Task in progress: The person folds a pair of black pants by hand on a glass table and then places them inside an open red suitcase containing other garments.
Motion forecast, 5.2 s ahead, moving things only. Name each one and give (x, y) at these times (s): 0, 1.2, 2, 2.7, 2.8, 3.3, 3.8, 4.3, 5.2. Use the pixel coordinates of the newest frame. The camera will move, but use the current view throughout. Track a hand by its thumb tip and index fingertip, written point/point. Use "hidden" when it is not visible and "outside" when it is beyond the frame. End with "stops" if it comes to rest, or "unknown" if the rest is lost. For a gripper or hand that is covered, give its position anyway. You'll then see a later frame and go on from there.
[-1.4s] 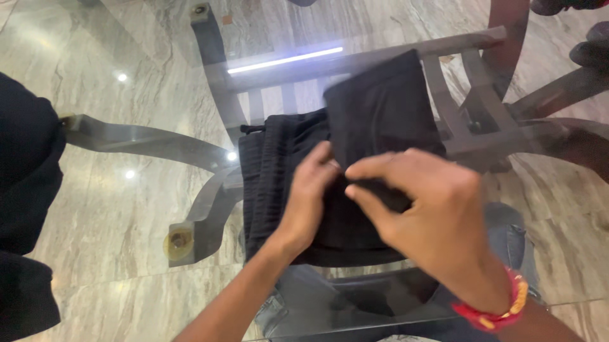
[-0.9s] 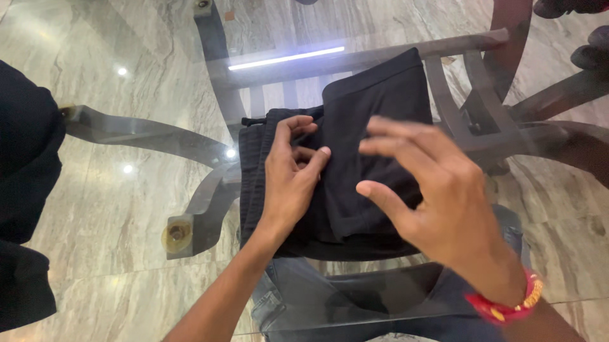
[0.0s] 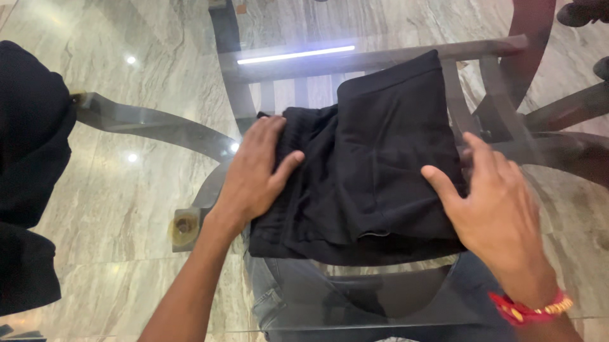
black pants: (357, 176) (388, 161) (314, 124) (313, 109) (316, 110) (308, 113) (320, 123) (324, 125) (364, 124)
left hand: (294, 151)/(273, 120) (360, 182)/(325, 136) (323, 160)/(327, 147) (339, 134)/(318, 115) (341, 137)/(320, 119) (286, 141)/(290, 110) (246, 79)/(216, 48) (332, 153)/(352, 92) (394, 243)/(423, 134)
right hand: (424, 171)/(465, 136) (467, 161)/(499, 122) (316, 197)/(286, 173) (400, 103)/(387, 66) (410, 100)/(394, 68) (417, 122)/(391, 108) (414, 129)/(387, 113) (382, 76)/(367, 38) (402, 113)/(408, 72)

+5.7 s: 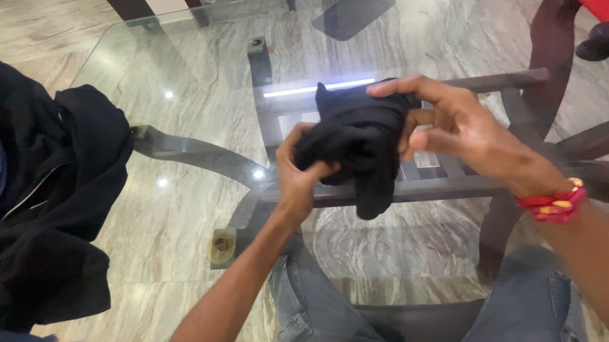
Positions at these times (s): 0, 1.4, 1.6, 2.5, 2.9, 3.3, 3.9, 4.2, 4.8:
black pants: (360, 141) (386, 155) (385, 154) (380, 159) (412, 170) outside hidden hidden outside
left hand: (337, 164)/(331, 133) (339, 150)/(297, 130) (329, 155)/(318, 140) (307, 142)/(302, 160) (330, 139)/(325, 147) outside unknown
right hand: (400, 144)/(375, 100) (459, 161)/(439, 125) (441, 164)/(424, 123) (403, 147)/(435, 130) (434, 177)/(478, 139) outside unknown

